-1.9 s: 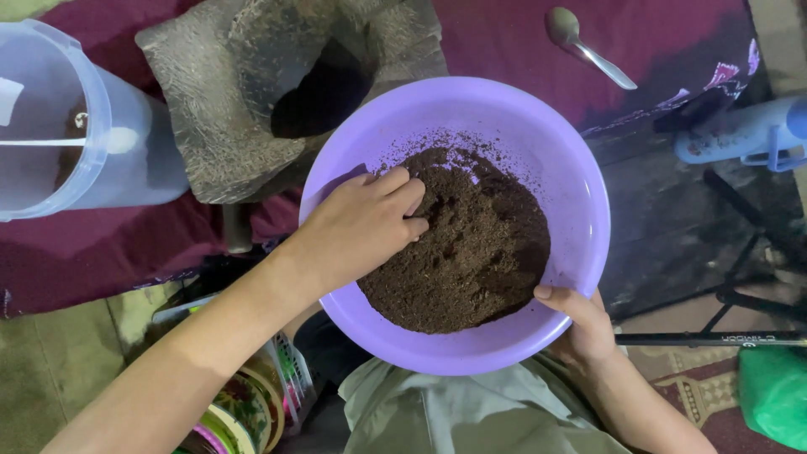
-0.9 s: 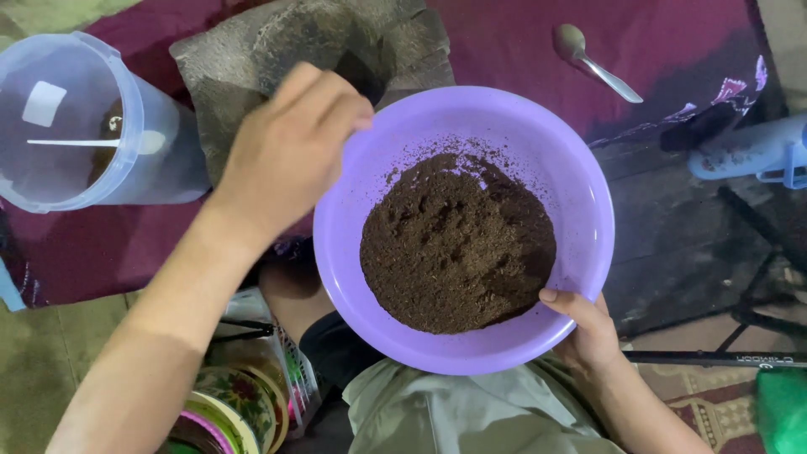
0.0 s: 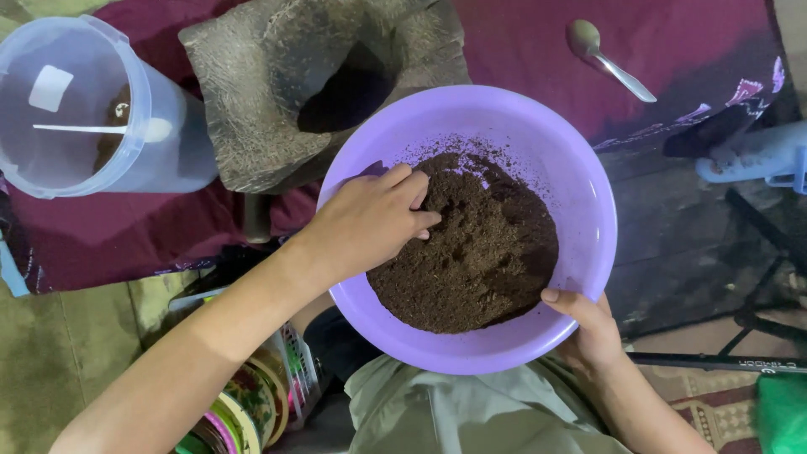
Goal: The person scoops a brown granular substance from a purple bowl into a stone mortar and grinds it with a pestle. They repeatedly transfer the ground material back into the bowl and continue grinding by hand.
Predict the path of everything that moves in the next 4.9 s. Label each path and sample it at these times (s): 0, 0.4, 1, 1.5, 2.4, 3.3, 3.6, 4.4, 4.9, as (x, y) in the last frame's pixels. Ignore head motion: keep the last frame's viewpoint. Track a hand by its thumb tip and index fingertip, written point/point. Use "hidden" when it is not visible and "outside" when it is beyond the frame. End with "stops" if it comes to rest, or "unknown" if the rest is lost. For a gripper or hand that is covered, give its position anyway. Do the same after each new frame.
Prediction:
purple plastic bowl: (467, 230) (467, 232) (470, 232) (479, 232) (580, 204) (611, 193) (616, 197) (599, 207) (591, 211)
left hand: (413, 228)/(438, 218) (425, 231)/(422, 228) (333, 79)/(331, 89) (303, 69)/(285, 94) (388, 26)/(374, 49) (503, 231)/(489, 236) (510, 232)/(494, 235) (501, 240)/(477, 242) (493, 245)/(469, 247)
right hand: (549, 297)/(549, 243) (550, 297)/(551, 254) (552, 299)/(552, 253) (562, 297)/(563, 252) (663, 299)/(665, 257) (668, 290)/(666, 281) (679, 286)/(671, 263) (657, 290)/(659, 287) (646, 297)/(658, 306)

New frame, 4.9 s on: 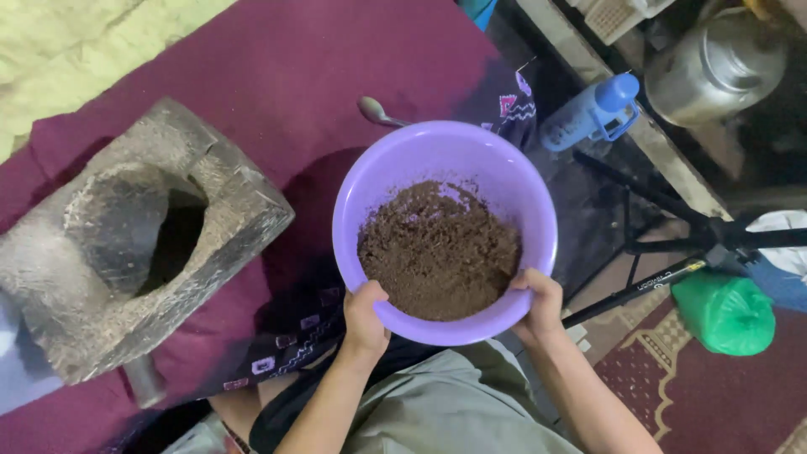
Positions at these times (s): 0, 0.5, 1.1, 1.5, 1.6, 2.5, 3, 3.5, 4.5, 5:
purple plastic bowl: (445, 233) (446, 251) (441, 271) (425, 234) (434, 216) (395, 272) (414, 311) (406, 318) (344, 340) (347, 337)
left hand: (384, 295)/(364, 306) (376, 347)/(368, 335) (377, 369)/(371, 358) (365, 316)/(365, 310) (366, 303)/(346, 317) (344, 379)/(315, 399) (375, 423)/(362, 447) (363, 426)/(347, 443) (328, 450)/outside outside
right hand: (516, 285)/(528, 288) (533, 308)/(534, 269) (530, 335)/(520, 304) (504, 281)/(492, 261) (522, 274)/(526, 276) (484, 287)/(522, 213) (410, 306)/(368, 319) (398, 322)/(381, 334) (143, 277)/(149, 290) (328, 382)/(305, 372)

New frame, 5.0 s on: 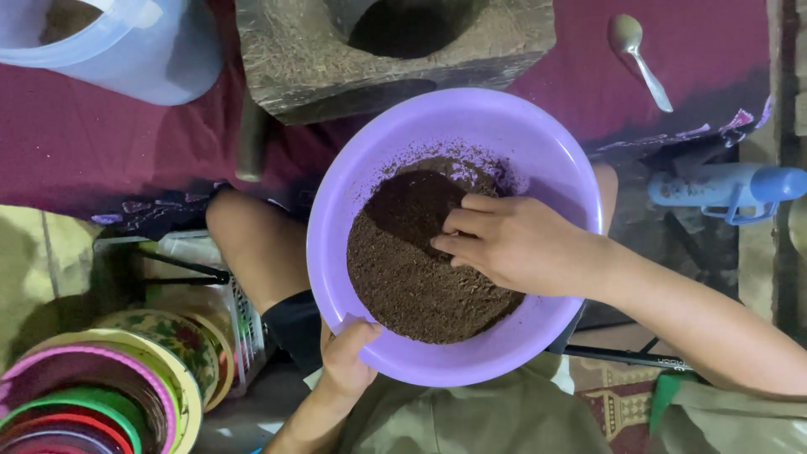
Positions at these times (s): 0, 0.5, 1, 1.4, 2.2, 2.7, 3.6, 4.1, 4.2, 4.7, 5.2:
purple plastic bowl: (454, 237) (450, 234) (446, 236) (440, 237) (429, 239) (450, 242) (433, 240) (428, 241) (428, 241) (442, 240) (434, 236)
left hand: (373, 327)/(349, 340) (375, 319)/(369, 325) (372, 322)/(370, 331) (372, 322)/(367, 326) (359, 330)/(360, 331) (376, 328)/(369, 331) (360, 323)/(347, 324) (355, 330)/(337, 332) (356, 331)/(338, 335) (366, 332)/(352, 338) (364, 327)/(363, 336)
right hand: (453, 264)/(438, 241) (445, 254)/(449, 249) (428, 265)/(427, 257) (437, 253)/(426, 254) outside/(382, 2) (423, 222)/(394, 200) (405, 166)/(401, 176) unknown

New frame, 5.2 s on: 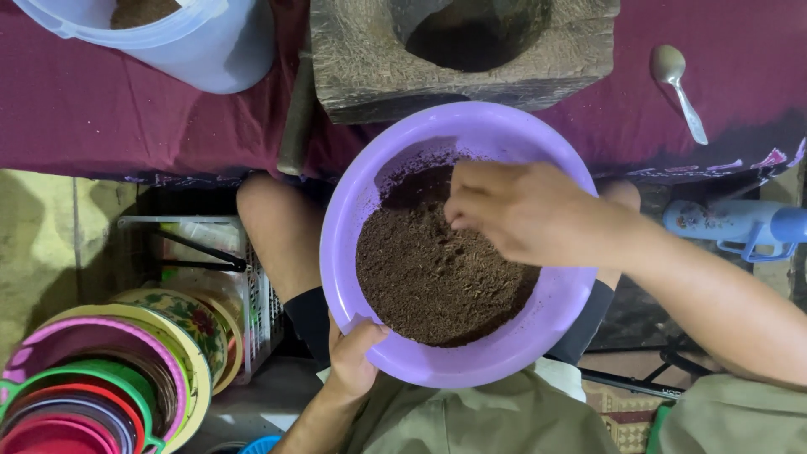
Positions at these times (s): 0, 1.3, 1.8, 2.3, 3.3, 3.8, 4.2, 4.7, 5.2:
purple plastic bowl: (459, 245) (462, 249) (456, 243) (443, 248) (448, 249) (442, 244) (437, 243) (427, 250) (442, 276)
left hand: (383, 328)/(382, 336) (382, 328)/(379, 332) (375, 322)/(372, 329) (365, 329)/(364, 332) (370, 321)/(355, 326) (366, 318)/(363, 327) (362, 319)/(361, 323) (351, 333)/(353, 341) (352, 355)/(345, 374)
right hand: (478, 218)/(460, 221) (436, 235)/(415, 228) unknown

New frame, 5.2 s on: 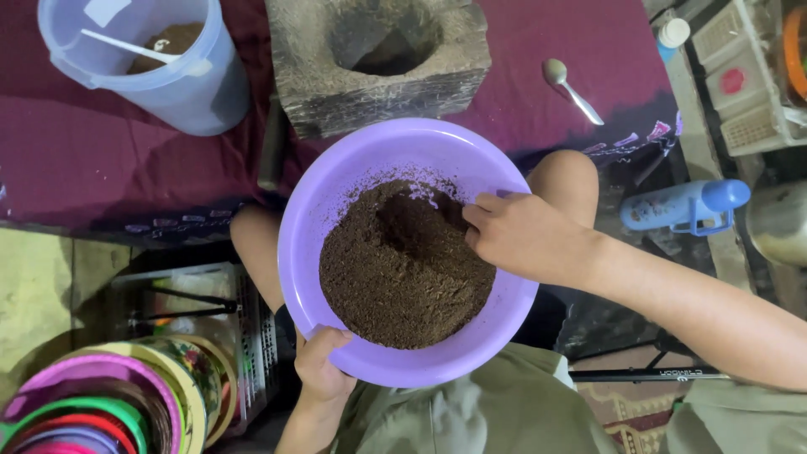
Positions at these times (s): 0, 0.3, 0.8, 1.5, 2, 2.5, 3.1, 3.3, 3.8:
purple plastic bowl: (409, 252) (404, 253) (402, 229) (395, 224) (389, 228) (388, 223) (406, 219) stops
left hand: (338, 335)/(334, 353) (335, 342)/(324, 364) (339, 323)/(333, 330) (335, 309)/(331, 321) (336, 306)/(338, 313) (334, 308)/(318, 324) (346, 301)/(339, 310) (348, 300)/(334, 301) (343, 306)/(329, 313)
right hand: (490, 229)/(498, 243) (489, 234)/(492, 246) (445, 256)/(436, 250) (438, 240)/(432, 242) (400, 36)/(400, 34) (401, 158)/(393, 168) (424, 215)/(411, 211) (420, 221)/(400, 216) (435, 221)/(420, 217)

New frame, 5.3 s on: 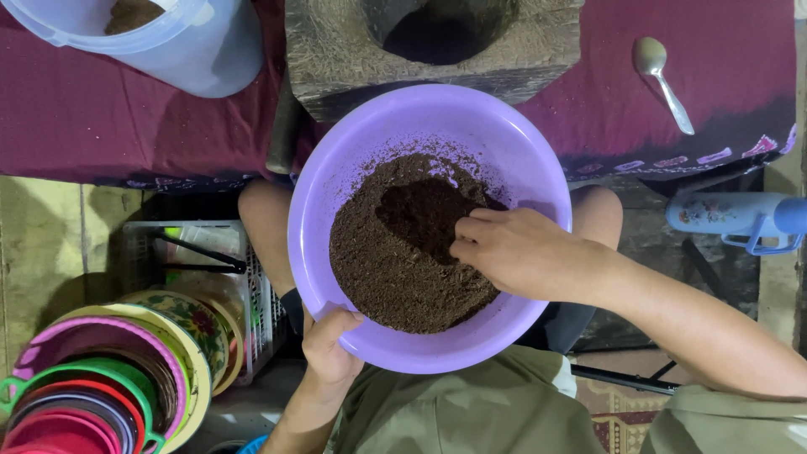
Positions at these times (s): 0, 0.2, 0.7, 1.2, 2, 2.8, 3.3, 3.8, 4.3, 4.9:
purple plastic bowl: (430, 228) (431, 229) (425, 229) (419, 234) (418, 230) (558, 240) (578, 238) (585, 225) (602, 227) (597, 231)
left hand: (356, 314)/(358, 320) (356, 317)/(355, 326) (353, 313)/(332, 316) (349, 315)/(332, 311) (347, 313)/(327, 329) (463, 273)/(467, 255) (480, 269)/(476, 256) (504, 245)/(500, 224) (498, 259)/(487, 254) (478, 270)/(469, 260)
right hand: (486, 252)/(471, 257) (456, 268)/(467, 257) (456, 255)/(461, 256) (447, 27)/(440, 0) (506, 222)/(499, 198) (576, 338)/(575, 331) (574, 345)/(577, 334) (597, 311)/(604, 290) (617, 330)/(615, 308) (609, 318)/(617, 312)

